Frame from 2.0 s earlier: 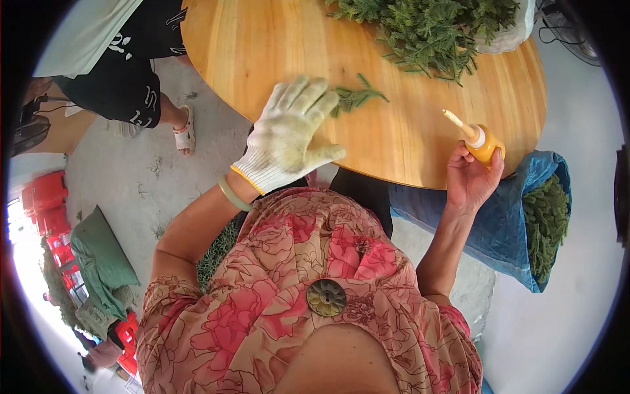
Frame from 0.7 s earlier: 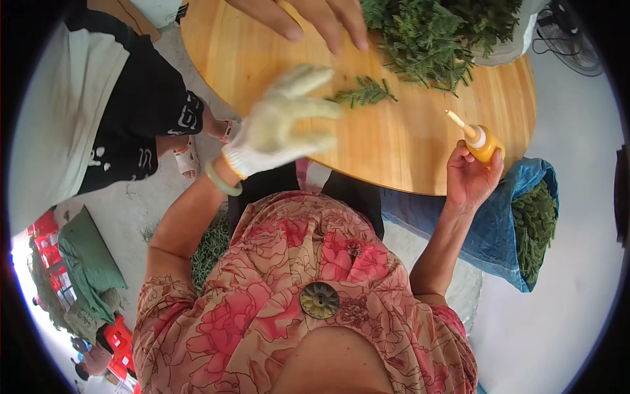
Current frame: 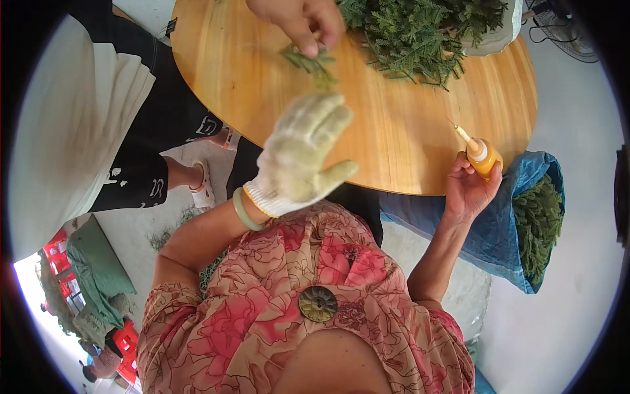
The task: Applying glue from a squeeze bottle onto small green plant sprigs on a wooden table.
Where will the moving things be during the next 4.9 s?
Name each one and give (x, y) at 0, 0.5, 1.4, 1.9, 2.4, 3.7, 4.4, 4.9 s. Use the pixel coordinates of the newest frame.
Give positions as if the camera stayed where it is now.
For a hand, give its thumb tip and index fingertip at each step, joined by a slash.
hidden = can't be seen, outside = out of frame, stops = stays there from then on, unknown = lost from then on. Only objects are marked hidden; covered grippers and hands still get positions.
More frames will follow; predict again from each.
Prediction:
yellow glue squeeze bottle: (482, 157) (486, 160) (491, 165) (487, 166) (491, 168) (409, 70) (435, 86) (444, 131)
small green sprig: (310, 65) (310, 65) (310, 65) (310, 65) (310, 65) (350, 98) stops
left hand: (345, 164)/(347, 112) (272, 168)/(258, 143) (276, 68)/(292, 60) (314, 89)/(330, 85) (340, 180)/(374, 157) (334, 152)/(339, 101) stops
right hand: (499, 166)/(486, 145) (502, 168)/(487, 144) (507, 176)/(493, 150) (503, 178)/(489, 153) (507, 180)/(494, 153) (431, 72)/(414, 61) (458, 90)/(438, 75) (452, 131)/(450, 120)

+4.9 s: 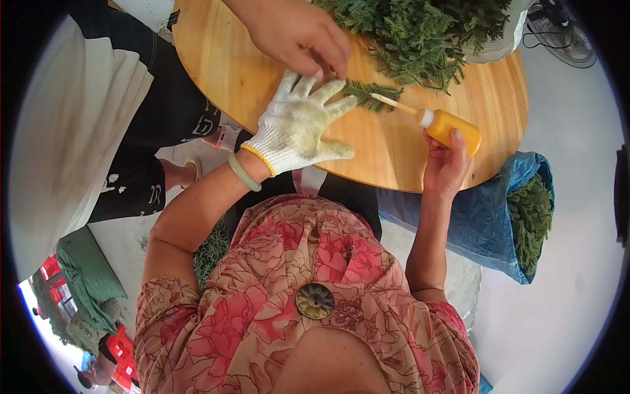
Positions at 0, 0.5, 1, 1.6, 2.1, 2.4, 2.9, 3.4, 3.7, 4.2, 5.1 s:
yellow glue squeeze bottle: (450, 130) (445, 127) (444, 126) (447, 131) (451, 138) (451, 139) (446, 134) (454, 142) (458, 144) (466, 140) (465, 134)
right hand: (458, 130)/(455, 119) (447, 124)/(454, 118) (445, 122)/(454, 119) (447, 126)/(457, 123) (453, 135)/(461, 133) (453, 136)/(462, 133) (447, 131)/(456, 128) (456, 139)/(463, 136) (460, 140)/(467, 138) (469, 138)/(476, 132) (466, 131)/(471, 126)

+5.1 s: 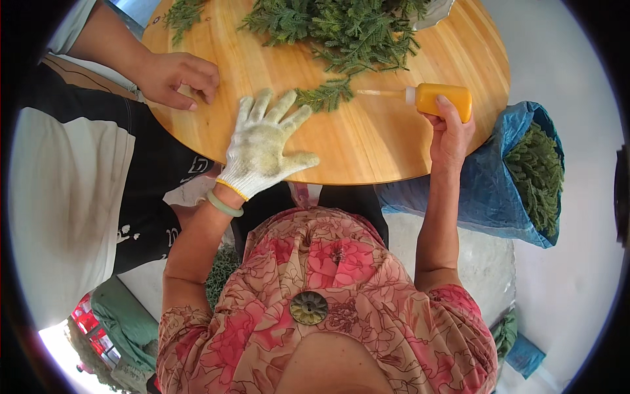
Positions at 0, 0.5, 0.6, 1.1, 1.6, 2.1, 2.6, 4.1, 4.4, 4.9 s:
yellow glue squeeze bottle: (441, 100) (441, 94) (441, 92) (433, 63) (431, 56) (431, 55) (429, 52) (468, 114) (468, 113) (459, 109)
small green sprig: (325, 95) (324, 96) (324, 95) (323, 97) (323, 97) (323, 97) (322, 97) (309, 106) (281, 108) (261, 85)
right hand: (440, 97)/(446, 90) (437, 90)/(446, 83) (437, 87)/(445, 80) (433, 60)/(428, 57) (433, 55)/(429, 55) (436, 56)/(430, 57) (435, 53)/(430, 55) (487, 112)/(472, 96) stops

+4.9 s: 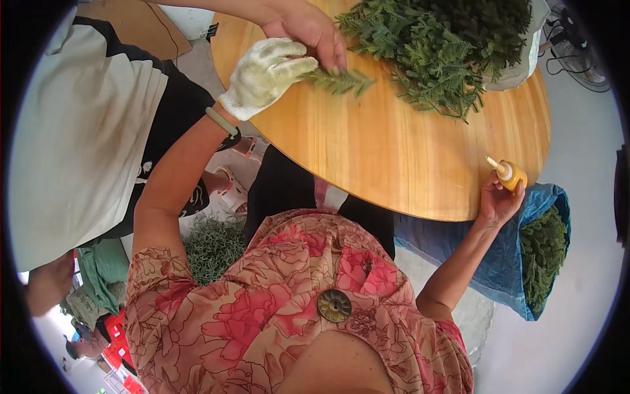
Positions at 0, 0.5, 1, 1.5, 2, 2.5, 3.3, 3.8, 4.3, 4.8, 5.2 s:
yellow glue squeeze bottle: (510, 175) (515, 179) (527, 173) (516, 144) (497, 136) (316, 82) stops
small green sprig: (341, 81) outside hidden hidden hidden hidden hidden hidden hidden hidden hidden
left hand: (296, 73)/(310, 60) (274, 42)/(279, 22) (503, 206)/(501, 193) (492, 177)/(520, 167) (440, 117)/(458, 117) (344, 102)/(360, 94) (334, 93)/(362, 103) (312, 99)/(343, 105) (289, 107)/(319, 110) (314, 113)/(333, 103) (315, 116)/(334, 106)
right hand: (521, 184)/(512, 163) (517, 190)/(511, 170) (521, 183)/(509, 165) (518, 176)/(505, 150) (506, 163)/(491, 135) (493, 175)/(505, 170) (494, 198)/(497, 195) (494, 197)/(496, 194) unknown

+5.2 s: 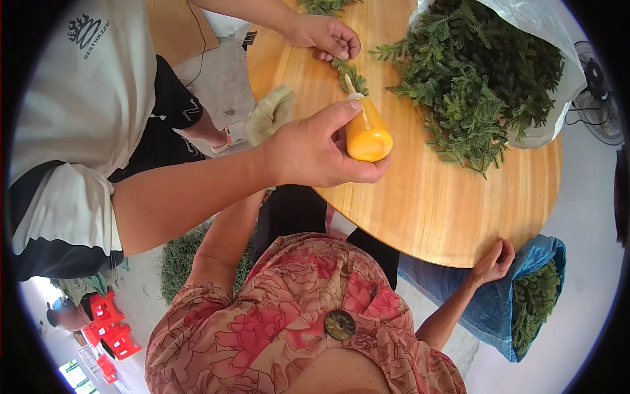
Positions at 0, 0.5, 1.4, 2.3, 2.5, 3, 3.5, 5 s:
yellow glue squeeze bottle: (366, 129) (366, 129) (366, 129) (366, 129) (366, 129) (366, 129) (366, 129) (427, 251)
left hand: (355, 156)/(374, 150) (368, 171)/(366, 125) (374, 167)/(369, 130) (352, 155)/(376, 165) (353, 153)/(377, 161) (352, 148)/(374, 158) (352, 163)/(365, 184) (298, 218)/(310, 195)

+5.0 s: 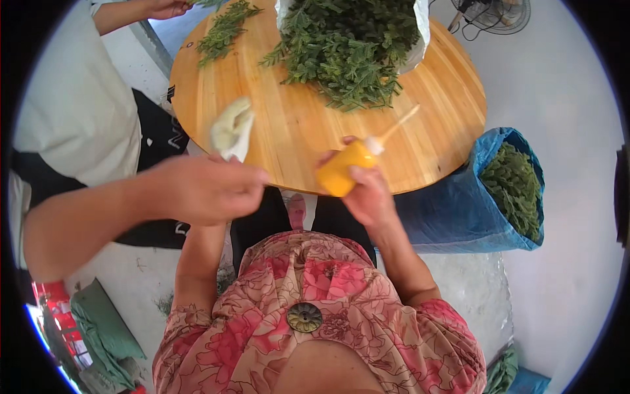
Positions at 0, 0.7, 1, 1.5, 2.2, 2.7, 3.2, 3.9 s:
yellow glue squeeze bottle: (346, 167) (462, 171) (441, 157) (434, 126) (386, 104) (342, 115) (339, 115) (346, 112)
small green sprig: hidden (310, 74) (284, 108) (264, 130) (272, 141) (269, 142) (268, 142) hidden
left hand: (245, 204)/(245, 180) (309, 62)/(308, 64) (260, 102)/(260, 106) (247, 127)/(252, 127) (248, 140)/(252, 132) stops
right hand: (355, 169)/(343, 142) (469, 172)/(465, 157) (452, 154)/(444, 141) (449, 134)/(442, 111) (402, 108)/(396, 95) (347, 112)/(351, 101) (343, 110)/(347, 101) (347, 110)/(353, 101)

